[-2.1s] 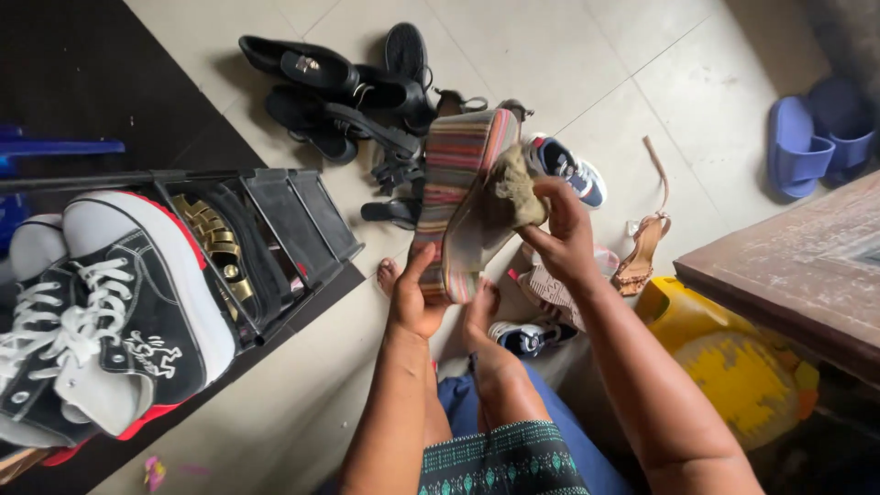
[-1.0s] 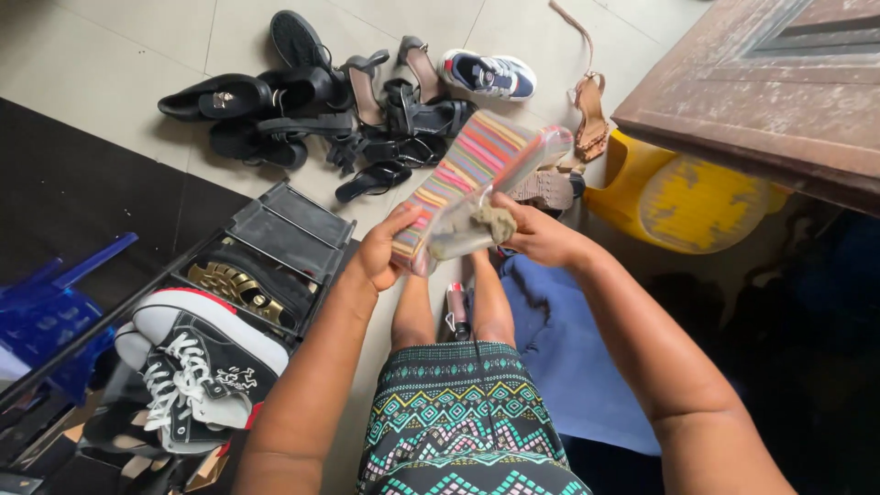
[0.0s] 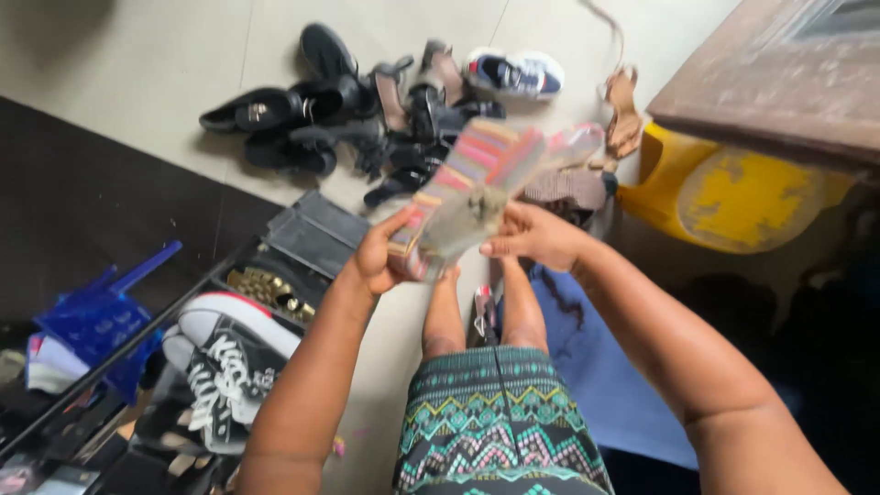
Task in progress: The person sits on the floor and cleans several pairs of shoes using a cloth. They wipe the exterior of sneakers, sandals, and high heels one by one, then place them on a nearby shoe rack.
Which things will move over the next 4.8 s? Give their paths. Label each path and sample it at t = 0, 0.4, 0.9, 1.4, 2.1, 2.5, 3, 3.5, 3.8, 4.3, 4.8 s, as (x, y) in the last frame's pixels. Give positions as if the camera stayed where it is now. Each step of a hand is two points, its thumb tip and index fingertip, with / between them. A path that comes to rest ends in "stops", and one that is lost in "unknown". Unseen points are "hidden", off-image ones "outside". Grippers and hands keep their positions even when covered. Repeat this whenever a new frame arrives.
striped wedge sandal with clear strap: (465, 193) (440, 185) (432, 203) (429, 200) (433, 228) (433, 242) (440, 259) (403, 206) (381, 189) (434, 216) (460, 238)
olive cleaning cloth: (478, 212) (472, 189) (475, 186) (473, 187) (460, 216) (455, 234) (451, 249) (472, 201) (447, 230) (466, 182) (465, 175)
left hand: (409, 207)/(449, 215) (416, 250)/(378, 146) (397, 207)/(404, 169) (391, 211)/(405, 168) (394, 198)/(416, 175) (391, 204)/(425, 183) (391, 212)/(424, 192) (387, 177)/(357, 145) (338, 165)/(321, 151) (414, 197)/(392, 156) (468, 254)/(443, 190)
right hand: (491, 234)/(472, 206) (509, 190)/(477, 184) (496, 218)/(491, 206) (507, 212)/(528, 187) (477, 252)/(490, 230) (461, 315)/(456, 300) (454, 301)/(445, 296) (471, 249)/(473, 201) (475, 266)/(448, 256) (492, 163)/(490, 119) (486, 186)/(478, 145)

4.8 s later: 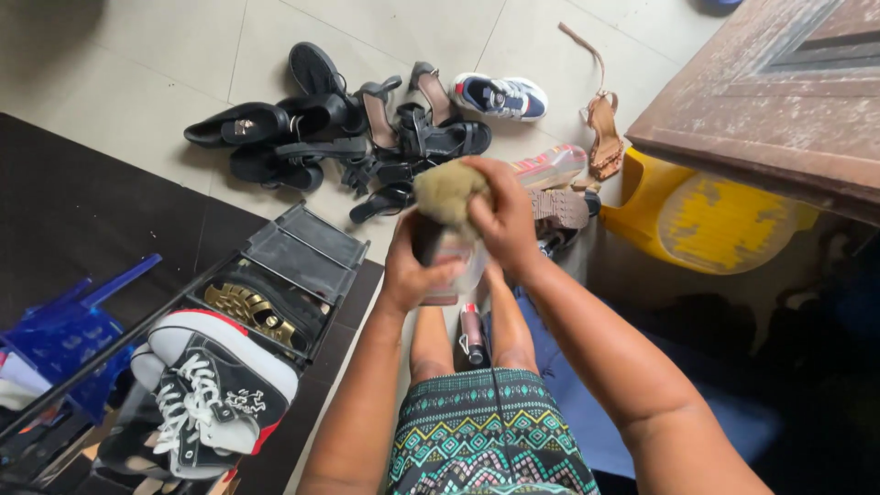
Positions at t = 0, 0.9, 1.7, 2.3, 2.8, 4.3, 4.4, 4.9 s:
striped wedge sandal with clear strap: (447, 254) (420, 288) outside outside outside (154, 490) stops
olive cleaning cloth: (450, 194) (479, 258) (501, 351) (432, 466) (354, 493) (312, 432) (323, 428) (383, 386)
left hand: (455, 269)/(430, 209) (398, 266)/(425, 246) (314, 383)/(322, 341) outside/(257, 456) (307, 411)/(261, 398) (277, 434)/(260, 441) (296, 422)/(296, 419) (357, 372)/(356, 364)
right hand: (470, 203)/(462, 165) (495, 257)/(486, 233) (487, 314)/(481, 324) (379, 444)/(370, 404) (312, 475)/(310, 433) (274, 421)/(278, 377) (287, 415)/(292, 378) (368, 366)/(365, 359)

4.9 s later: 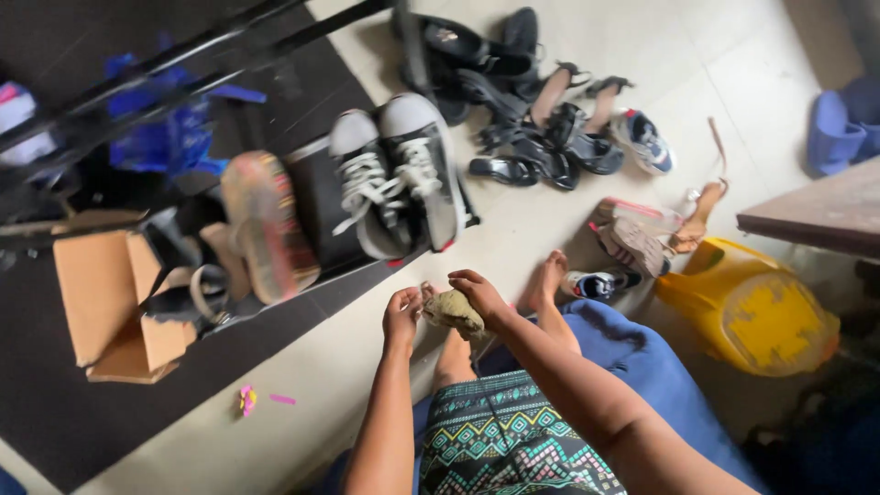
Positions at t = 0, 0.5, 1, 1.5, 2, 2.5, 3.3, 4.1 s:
striped wedge sandal with clear strap: (641, 216) (641, 216) (641, 216) (641, 216) (697, 204) (695, 214) (686, 295) (735, 310)
olive cleaning cloth: (455, 312) (551, 288) (617, 287) (651, 276) (649, 262) (629, 278) (692, 366) (731, 301)
left hand: (419, 295)/(417, 289) (518, 268)/(515, 264) (581, 253)/(576, 251) (581, 245)/(574, 246) (573, 257)/(567, 256) (584, 250)/(562, 247) (571, 251)/(597, 252) (642, 282)/(629, 234)
right hand: (456, 283)/(448, 280) (563, 263)/(556, 261) (626, 268)/(630, 262) (631, 251)/(626, 245) (655, 242)/(661, 242) (643, 250)/(635, 251) (694, 315)/(677, 302) (732, 329)/(773, 272)

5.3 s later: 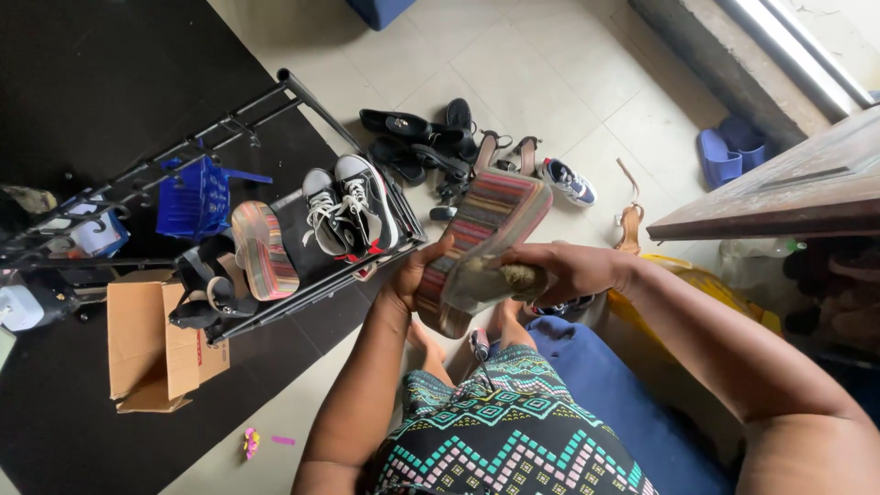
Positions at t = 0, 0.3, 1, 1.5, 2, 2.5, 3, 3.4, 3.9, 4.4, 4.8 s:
striped wedge sandal with clear strap: (481, 247) (487, 263) (491, 230) (505, 218) (519, 231) (511, 220) (500, 205) (511, 226) (508, 196) (470, 194) (482, 215)
olive cleaning cloth: (502, 281) (490, 301) (495, 276) (496, 268) (501, 284) (509, 262) (518, 249) (505, 275) (517, 245) (602, 187) (513, 253)
left hand: (449, 239)/(476, 247) (468, 250)/(485, 242) (453, 249)/(458, 199) (438, 239)/(455, 217) (443, 254)/(450, 200) (450, 235)/(449, 209) (449, 233)/(444, 201) (455, 238)/(446, 202) (455, 223)/(442, 183) (436, 225)/(426, 199) (432, 226)/(445, 216)
right hand: (525, 301)/(493, 269) (513, 321)/(479, 301) (512, 285)/(484, 264) (506, 290)/(491, 263) (522, 287)/(512, 279) (521, 274)/(515, 243) (533, 246)/(522, 233) (519, 287)/(504, 265) (531, 250)/(524, 233) (614, 207)/(612, 190) (529, 271)/(506, 234)

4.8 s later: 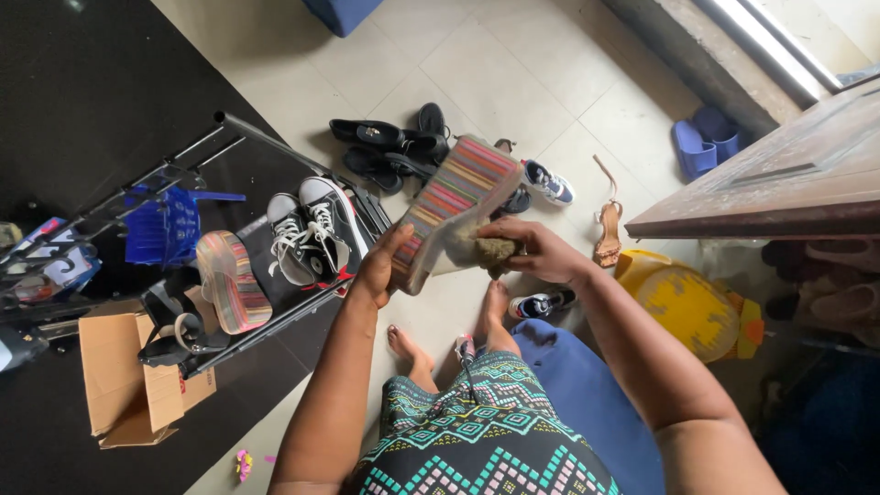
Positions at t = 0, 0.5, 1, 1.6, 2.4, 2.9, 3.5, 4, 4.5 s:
striped wedge sandal with clear strap: (457, 213) (478, 225) (442, 192) (437, 215) (467, 249) (416, 224) (421, 194) (386, 245) (306, 330)
olive cleaning cloth: (488, 249) (495, 271) (515, 201) (479, 230) (504, 170) (470, 263) (473, 266) (526, 267) (402, 370)
left hand: (405, 228)/(419, 218) (432, 244)/(420, 216) (403, 218)/(442, 212) (419, 240)/(435, 235) (441, 288)/(431, 249) (381, 256)/(418, 241) (447, 256)/(429, 228) (385, 299)/(381, 269) (287, 365)/(297, 327)
right hand: (506, 265)/(480, 230) (506, 277)/(487, 264) (520, 242)/(523, 187) (500, 272)/(489, 234) (536, 190)/(519, 152) (472, 267)/(460, 241) (486, 292)/(480, 245) (523, 222)/(515, 215) (372, 352)/(357, 321)

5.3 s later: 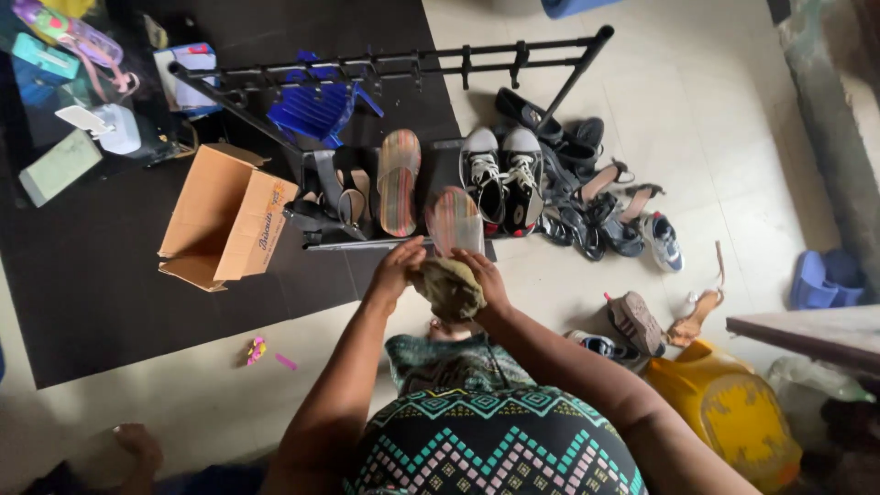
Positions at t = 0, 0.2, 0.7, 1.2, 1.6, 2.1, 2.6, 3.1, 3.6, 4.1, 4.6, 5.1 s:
striped wedge sandal with clear strap: (455, 226) (449, 224) (450, 194) (451, 171) (437, 153) (445, 187) stops
olive cleaning cloth: (448, 287) (444, 292) (442, 246) (432, 211) (445, 229) (491, 232) (523, 291) (490, 353) (470, 319) (437, 272) (444, 287) (450, 277)
black high-top sneaker with white laces: (481, 179) (481, 179) (481, 179) (481, 179) (481, 179) (465, 137) (451, 149) (457, 262) (416, 279) (404, 266) (410, 248) (419, 232)
black high-top sneaker with white laces: (521, 180) (521, 180) (521, 180) (521, 180) (521, 180) (504, 144) (530, 224) (496, 296) (469, 257) (451, 233) stops
left hand: (422, 252)/(422, 241) (414, 242)/(415, 238) (408, 245)/(415, 241) (405, 242)/(410, 238) (411, 222)/(415, 219) (471, 217)/(473, 183) (456, 200)/(443, 195) (444, 317)/(422, 319) (427, 327)/(410, 337) (418, 300)/(404, 309) (418, 273)/(404, 281) (420, 239)/(406, 243)
right hand: (465, 253)/(453, 251) (459, 257)/(445, 254) (458, 220)/(448, 218) (449, 184)/(442, 184) (460, 196)/(457, 201) (494, 196)/(503, 192) (539, 261)/(549, 265) (496, 324)/(506, 324) (475, 291)/(485, 292) (446, 250)/(452, 252) (443, 258)/(481, 235) (443, 247)/(464, 239)

